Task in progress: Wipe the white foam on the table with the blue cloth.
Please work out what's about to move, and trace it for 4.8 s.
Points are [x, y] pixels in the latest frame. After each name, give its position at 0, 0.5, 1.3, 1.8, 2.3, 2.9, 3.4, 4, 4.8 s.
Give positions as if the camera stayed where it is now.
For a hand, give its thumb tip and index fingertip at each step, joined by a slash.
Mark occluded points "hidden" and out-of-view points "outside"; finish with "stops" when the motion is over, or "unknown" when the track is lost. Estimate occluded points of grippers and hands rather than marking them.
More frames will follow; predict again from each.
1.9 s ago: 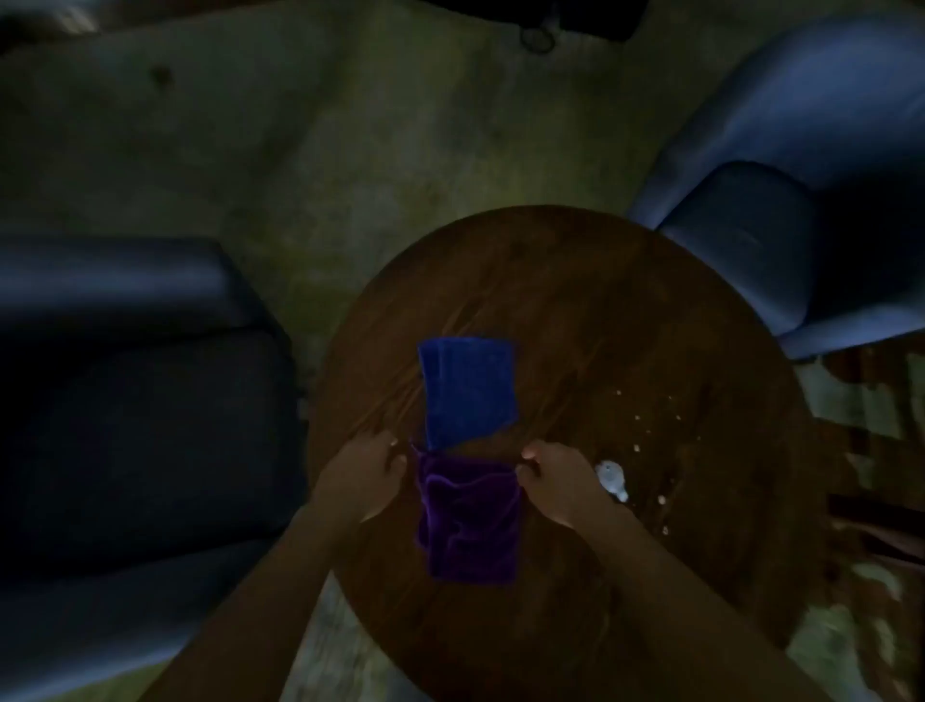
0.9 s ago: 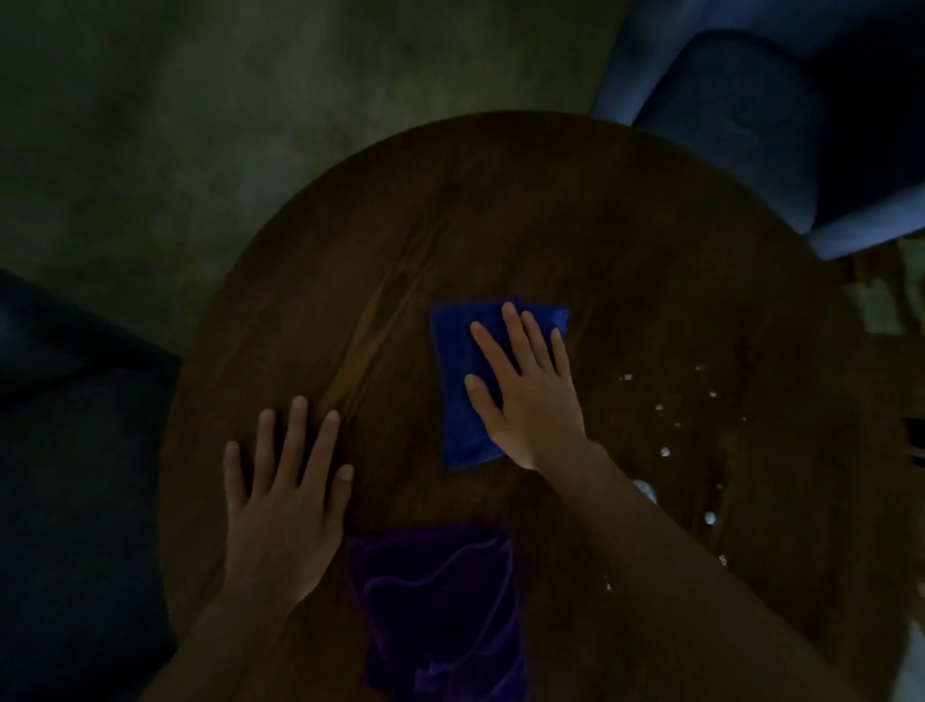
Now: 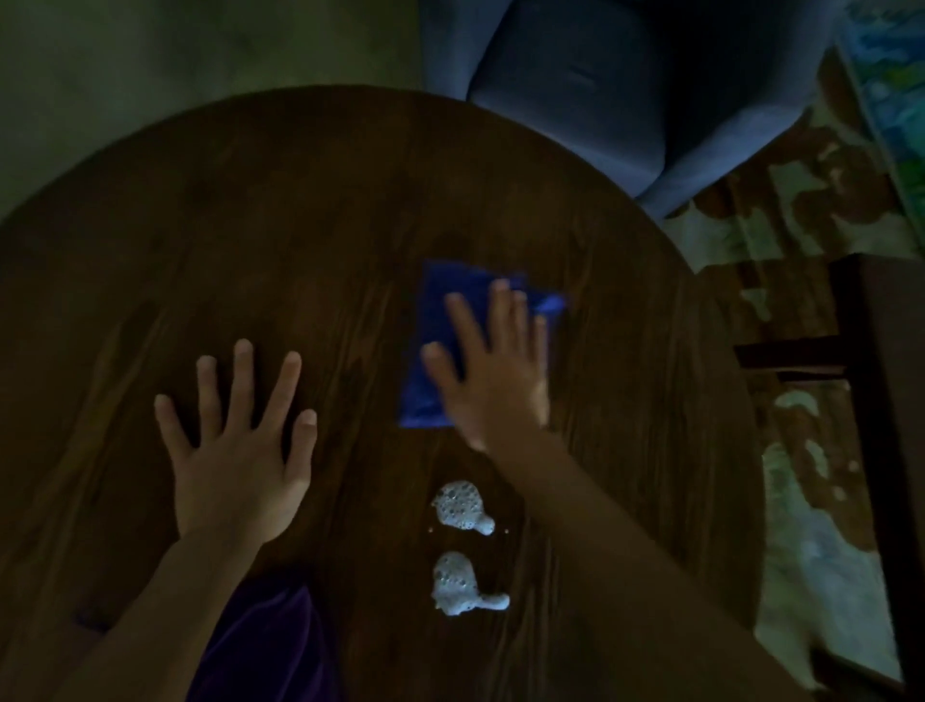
blue cloth: [477, 349] [606, 339] [605, 346] [561, 450] [502, 582] [652, 474] [584, 524] [604, 552] [627, 398]
left hand: [304, 412]/[282, 353] [305, 410]/[285, 353] [304, 411]/[284, 354] [308, 412]/[287, 355] [306, 412]/[284, 354] [306, 412]/[285, 354] [307, 413]/[285, 353] [306, 414]/[285, 357] [301, 459]/[277, 400]
right hand: [436, 344]/[459, 293] [561, 332]/[601, 300] [553, 316]/[593, 284] [544, 456]/[515, 410] [451, 572]/[460, 500] [625, 453]/[642, 405] [557, 531]/[538, 468] [569, 549]/[558, 483] [591, 375]/[600, 327]

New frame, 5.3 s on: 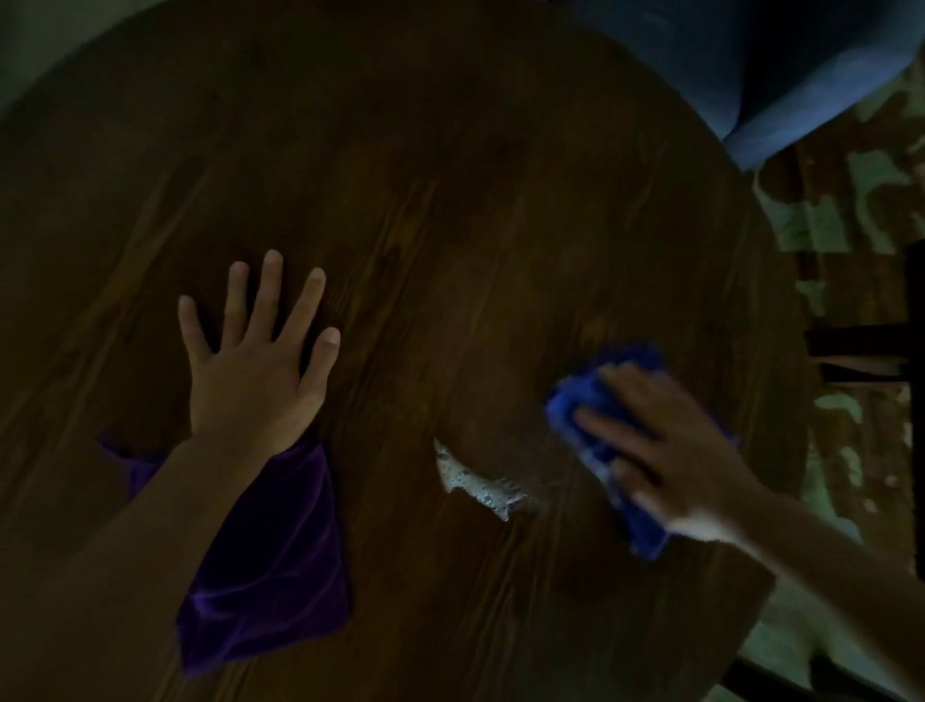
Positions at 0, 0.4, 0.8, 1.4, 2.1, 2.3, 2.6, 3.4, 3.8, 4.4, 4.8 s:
blue cloth: [636, 443] [508, 411] [630, 326] [668, 359] [706, 563] [559, 648] [620, 352] [686, 365] [501, 371] [683, 373] [538, 595]
left hand: [328, 331]/[309, 269] [328, 337]/[310, 277] [328, 328]/[308, 269] [330, 330]/[311, 268] [352, 385]/[327, 317] [386, 497]/[369, 428] [377, 475]/[361, 407] [381, 351]/[367, 292] [354, 312]/[332, 247] stops
right hand: [607, 456]/[580, 399] [465, 423]/[451, 363] [588, 311]/[602, 259] [631, 348]/[640, 294] [678, 558]/[683, 496] [508, 638]/[534, 566] [588, 354]/[602, 307] [652, 354]/[670, 306] [448, 371]/[443, 306] [643, 355]/[661, 299] [533, 656]/[471, 608]

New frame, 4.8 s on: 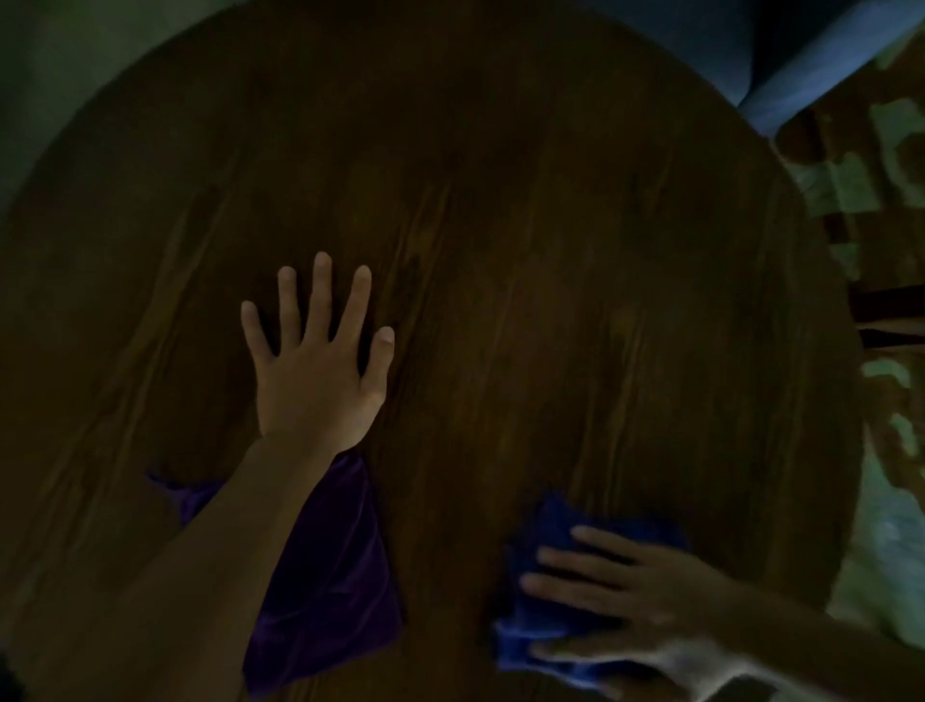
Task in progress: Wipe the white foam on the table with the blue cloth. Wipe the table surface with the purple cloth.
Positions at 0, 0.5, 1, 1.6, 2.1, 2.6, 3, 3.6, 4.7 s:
blue cloth: [593, 596] [535, 498] [623, 306] [273, 340] [253, 342] stops
purple cloth: [311, 569] [311, 569] [311, 569] [311, 569] [291, 565] [515, 478] [665, 416] [597, 343] [554, 256]
left hand: [382, 326]/[356, 266] [383, 328]/[352, 267] [291, 337]/[281, 287] [78, 461]/[46, 405] [81, 483]/[68, 436] [319, 567]/[289, 501] [398, 540]/[348, 474] [399, 537]/[349, 474] [383, 532]/[353, 471]
right hand: [594, 659]/[526, 614] [511, 552]/[467, 486] [562, 297]/[591, 244] [199, 367]/[219, 295] [236, 588]/[263, 498] [504, 519]/[513, 430] [617, 441]/[634, 377] [548, 378]/[547, 309] [536, 291]/[504, 231]

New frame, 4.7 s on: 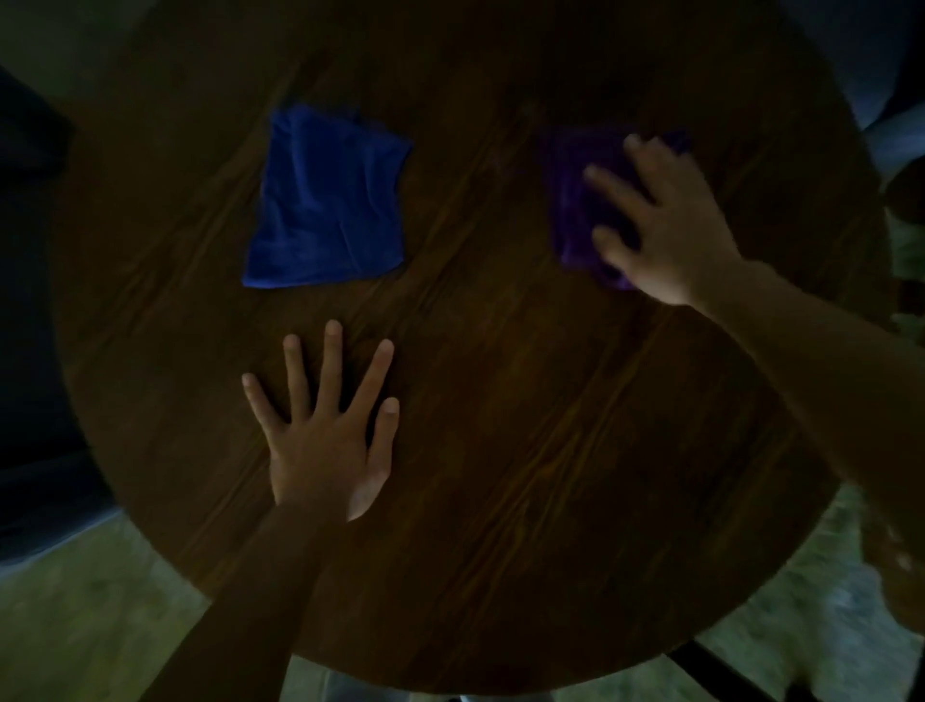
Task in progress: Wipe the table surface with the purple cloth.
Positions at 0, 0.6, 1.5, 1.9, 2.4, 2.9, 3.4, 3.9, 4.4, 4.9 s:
purple cloth: [622, 207] [583, 308] [580, 196] [505, 495] [506, 553] [518, 393] [590, 214] [686, 418] [431, 377] [353, 384]
left hand: [392, 399]/[380, 342] [389, 397]/[377, 341] [351, 385]/[330, 327] [352, 386]/[330, 328] [352, 387]/[329, 328] [348, 387]/[325, 330] [347, 392]/[329, 334] [323, 412]/[315, 345] [243, 474]/[245, 408] [244, 473]/[245, 409]
right hand: [593, 235]/[583, 170] [583, 348]/[551, 290] [541, 216]/[554, 154] [541, 535]/[477, 496] [550, 589]/[486, 556] [511, 461]/[482, 399] [538, 242]/[555, 181] [641, 442]/[666, 382] [370, 403]/[402, 339] [292, 420]/[310, 350]

